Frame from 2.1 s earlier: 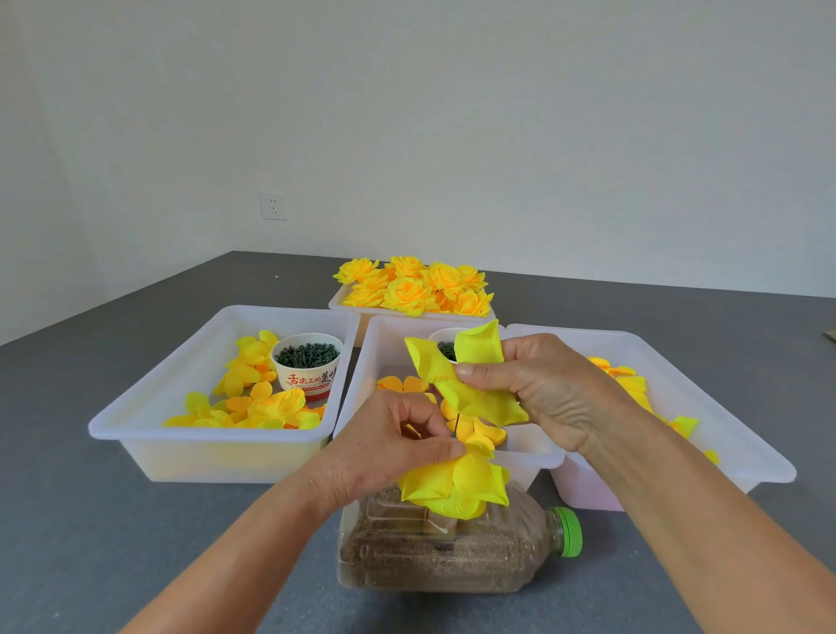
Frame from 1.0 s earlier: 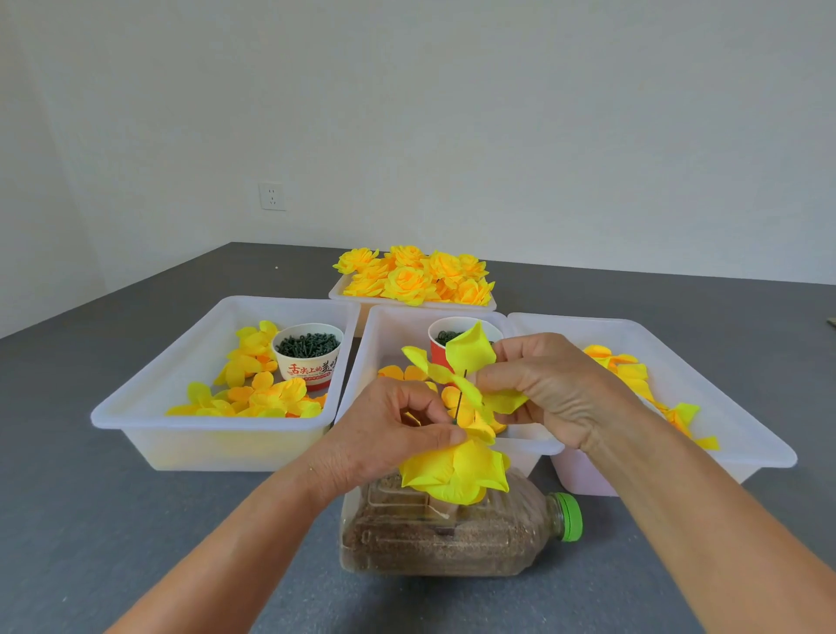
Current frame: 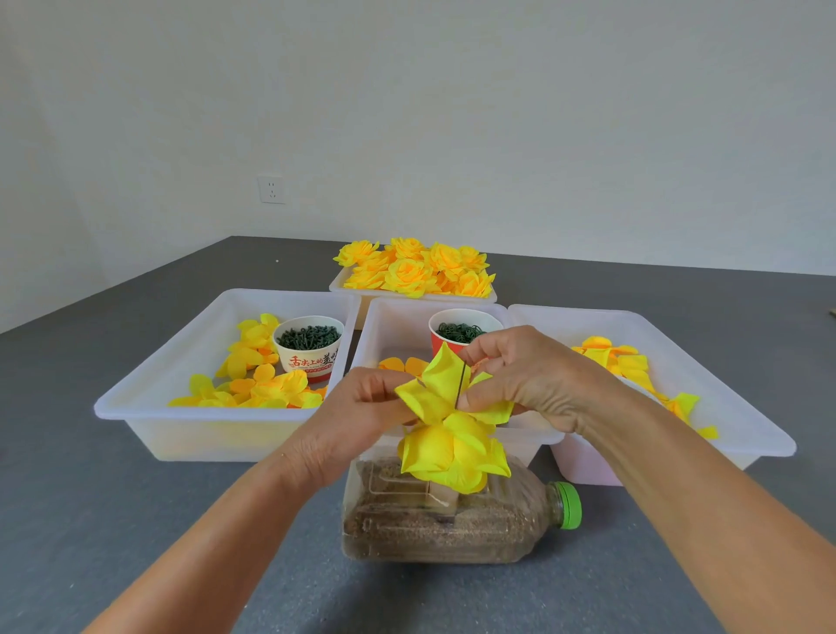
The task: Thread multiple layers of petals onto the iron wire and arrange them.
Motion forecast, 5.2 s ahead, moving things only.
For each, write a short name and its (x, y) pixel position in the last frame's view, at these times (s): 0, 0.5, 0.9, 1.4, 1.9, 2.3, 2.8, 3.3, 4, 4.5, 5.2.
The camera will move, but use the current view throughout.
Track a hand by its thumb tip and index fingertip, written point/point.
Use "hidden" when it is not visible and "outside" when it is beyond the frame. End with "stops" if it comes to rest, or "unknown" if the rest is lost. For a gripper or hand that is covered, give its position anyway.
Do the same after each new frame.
yellow fabric petal layer: (453, 396) (454, 399) (454, 403) (454, 404) (455, 410) (457, 409) (454, 416) (453, 422) hidden hidden hidden
left hand: (426, 408)/(440, 406) (443, 399)/(444, 385) (443, 404)/(448, 386) (445, 410)/(454, 388) (441, 422)/(450, 396) (442, 403)/(441, 392) (440, 420)/(441, 399) (445, 419)/(450, 382) (470, 428)/(459, 426) (467, 428)/(452, 430) (467, 427)/(453, 430)
right hand: (458, 415)/(445, 377) (457, 413)/(448, 377) (455, 413)/(445, 385) (457, 414)/(446, 383) (458, 430)/(443, 391) (457, 413)/(442, 386) (455, 429)/(444, 391) (452, 427)/(461, 395) (458, 434)/(457, 421) (541, 362)/(538, 359) (589, 342)/(586, 343)

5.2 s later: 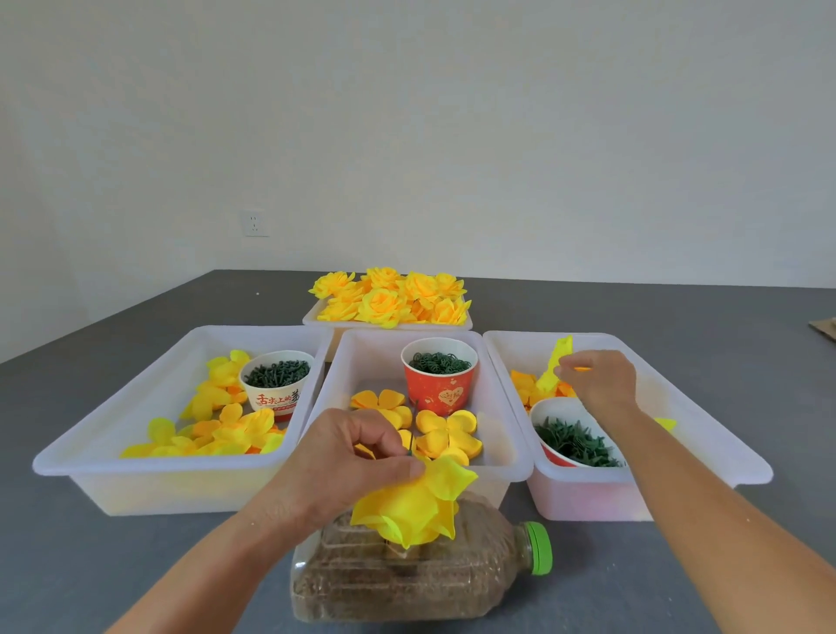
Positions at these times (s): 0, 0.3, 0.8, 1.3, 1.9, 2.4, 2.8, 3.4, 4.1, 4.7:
yellow fabric flower head: (410, 505) (407, 509) (394, 512) (367, 530) stops
yellow fabric petal layer: (555, 366) (518, 345) (461, 372) (438, 341) (416, 383) (418, 386) (418, 410) (413, 434) (411, 444) (412, 448)
left hand: (423, 469)/(406, 474) (423, 469)/(407, 472) (424, 465)/(409, 470) (397, 312)/(409, 359) (409, 367)/(407, 375) (411, 391)/(410, 396) (411, 407)/(409, 410) (405, 416)/(405, 402) (407, 427)/(401, 409) (402, 446)/(398, 423)
right hand: (561, 368)/(558, 369) (532, 348)/(546, 333) (461, 355)/(462, 351) (437, 319)/(437, 313) (414, 396)/(404, 379) (418, 389)/(413, 380) (415, 413)/(408, 398) (413, 441)/(413, 406) (416, 452)/(412, 424) (420, 452)/(420, 418)

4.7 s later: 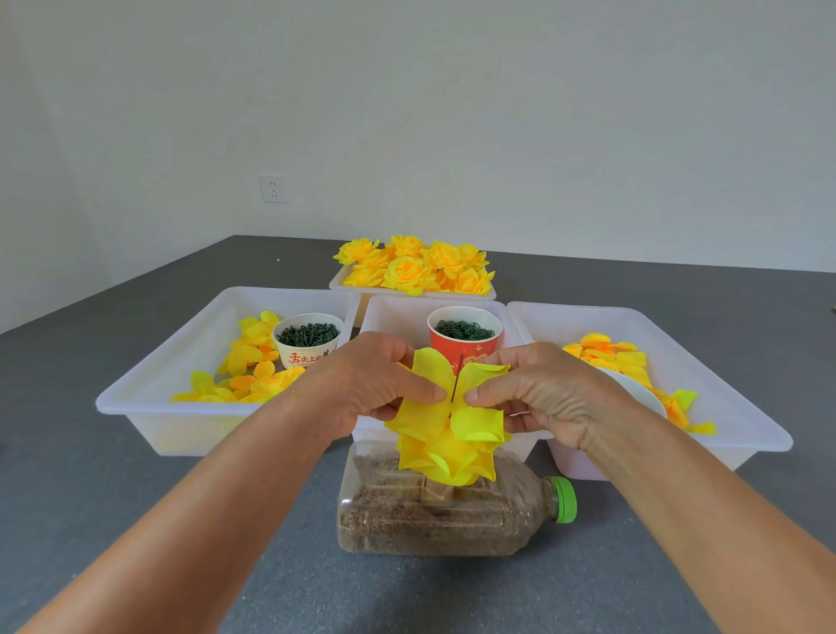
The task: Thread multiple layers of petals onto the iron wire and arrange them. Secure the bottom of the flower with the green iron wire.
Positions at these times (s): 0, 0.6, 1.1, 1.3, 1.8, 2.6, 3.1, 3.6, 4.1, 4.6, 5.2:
yellow fabric flower head: (447, 459) (447, 459) (447, 459) (447, 459) (447, 459) (447, 459) (443, 455) (447, 460) (452, 460) (476, 454) (469, 442)
yellow fabric petal layer: (451, 401) (450, 408) (449, 408) (450, 405) (449, 411) (446, 418) (445, 417) hidden hidden hidden hidden
left hand: (443, 399)/(437, 379) (440, 399)/(431, 380) (443, 404)/(437, 384) (443, 400)/(437, 384) (441, 416)/(442, 387) (439, 427)/(431, 403) (442, 422)/(449, 381) (455, 427)/(450, 420) (456, 422)/(448, 425) (461, 413)/(451, 418) (460, 412)/(450, 421)
right hand: (460, 405)/(458, 375) (455, 417)/(457, 382) (454, 418)/(455, 381) (455, 412)/(451, 384) (453, 423)/(453, 387) (449, 431)/(446, 389) (446, 425)/(450, 399) (446, 423)/(451, 413) (448, 423)/(450, 414) (582, 374)/(577, 371) (580, 384)/(583, 396)

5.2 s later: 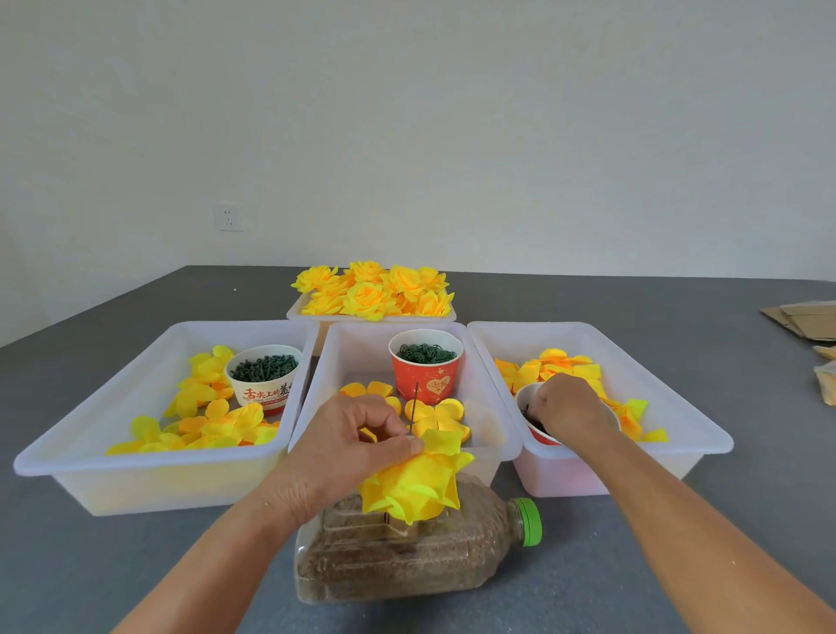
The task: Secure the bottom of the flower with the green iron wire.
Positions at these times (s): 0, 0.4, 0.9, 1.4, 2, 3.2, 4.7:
green plastic calyx: hidden (543, 403) (542, 400) (504, 353) (411, 383) (407, 403) (407, 447)
left hand: (420, 442)/(409, 452) (421, 443)/(411, 453) (422, 443)/(409, 453) (421, 441)/(408, 451) (422, 441)/(411, 449) (419, 440)/(408, 448) (403, 438)/(408, 439)
right hand: (540, 400)/(544, 411) (554, 402)/(558, 409) (563, 397)/(548, 387) (510, 361)/(501, 349) (414, 387)/(400, 372) (420, 409)/(410, 397) (405, 439)/(403, 441)

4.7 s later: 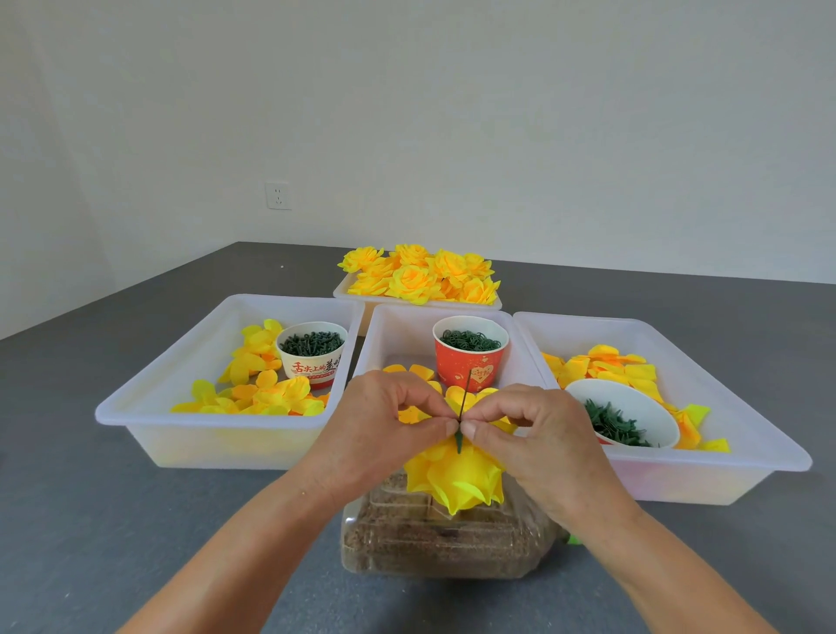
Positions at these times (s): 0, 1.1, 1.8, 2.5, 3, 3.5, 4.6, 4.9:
yellow fabric flower head: (456, 471) (455, 474) (456, 471) (461, 474) (454, 473) (453, 478) (441, 471) (434, 472)
left hand: (454, 422)/(459, 424) (452, 436)/(457, 434) (454, 428)/(457, 428) (468, 442)/(457, 438) (462, 404)/(464, 401) (470, 406)/(472, 411) stops
right hand: (456, 424)/(456, 425) (447, 434)/(456, 442) (456, 427)/(457, 427) (455, 438)/(455, 438) (441, 427)/(444, 430) (442, 438)/(452, 442) (440, 417)/(459, 442) (442, 424)/(455, 448)

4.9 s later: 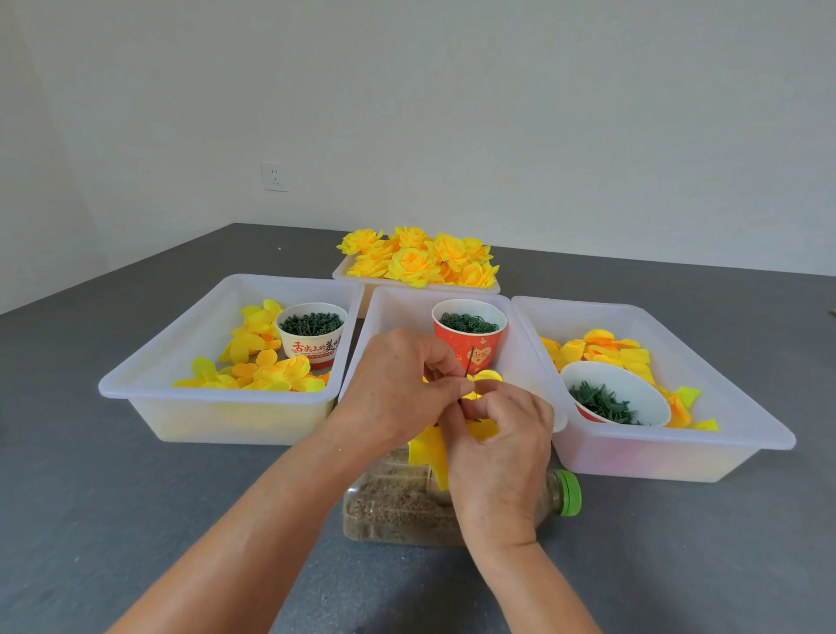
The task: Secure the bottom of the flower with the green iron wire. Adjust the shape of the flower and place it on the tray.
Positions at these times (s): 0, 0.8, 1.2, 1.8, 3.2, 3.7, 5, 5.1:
yellow fabric flower head: (435, 444) (452, 447) (450, 450) (447, 448) (443, 445) (448, 418) (460, 364) (473, 343)
green plastic calyx: hidden (451, 416) (448, 416) (446, 416) (449, 414) (460, 396) (477, 341) (488, 323)
left hand: (472, 379)/(468, 388) (468, 380)/(468, 386) (467, 380)/(466, 385) (467, 380)/(467, 386) (468, 382)/(468, 391) (356, 381)/(378, 367) (456, 465)/(458, 439) (456, 466)/(457, 441)
right hand: (443, 399)/(455, 422) (440, 405)/(441, 394) (441, 415)/(449, 417) (434, 402)/(453, 417) (448, 394)/(450, 413) (459, 376)/(461, 393) (477, 320)/(476, 340) (492, 302)/(491, 320)

